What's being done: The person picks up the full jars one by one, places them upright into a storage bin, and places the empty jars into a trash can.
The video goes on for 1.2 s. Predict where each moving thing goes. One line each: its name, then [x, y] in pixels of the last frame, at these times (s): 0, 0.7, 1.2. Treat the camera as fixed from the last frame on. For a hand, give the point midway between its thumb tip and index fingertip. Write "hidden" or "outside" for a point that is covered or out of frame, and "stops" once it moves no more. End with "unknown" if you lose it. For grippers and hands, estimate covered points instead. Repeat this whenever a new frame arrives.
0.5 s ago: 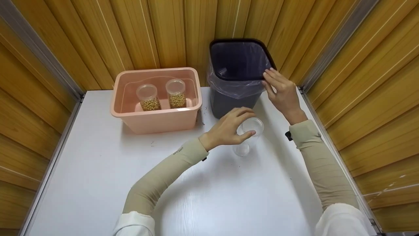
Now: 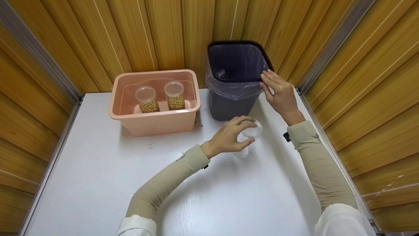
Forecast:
empty clear plastic jar: [246, 139] [249, 134] [247, 116]
left hand: [259, 135] [261, 128] [262, 109]

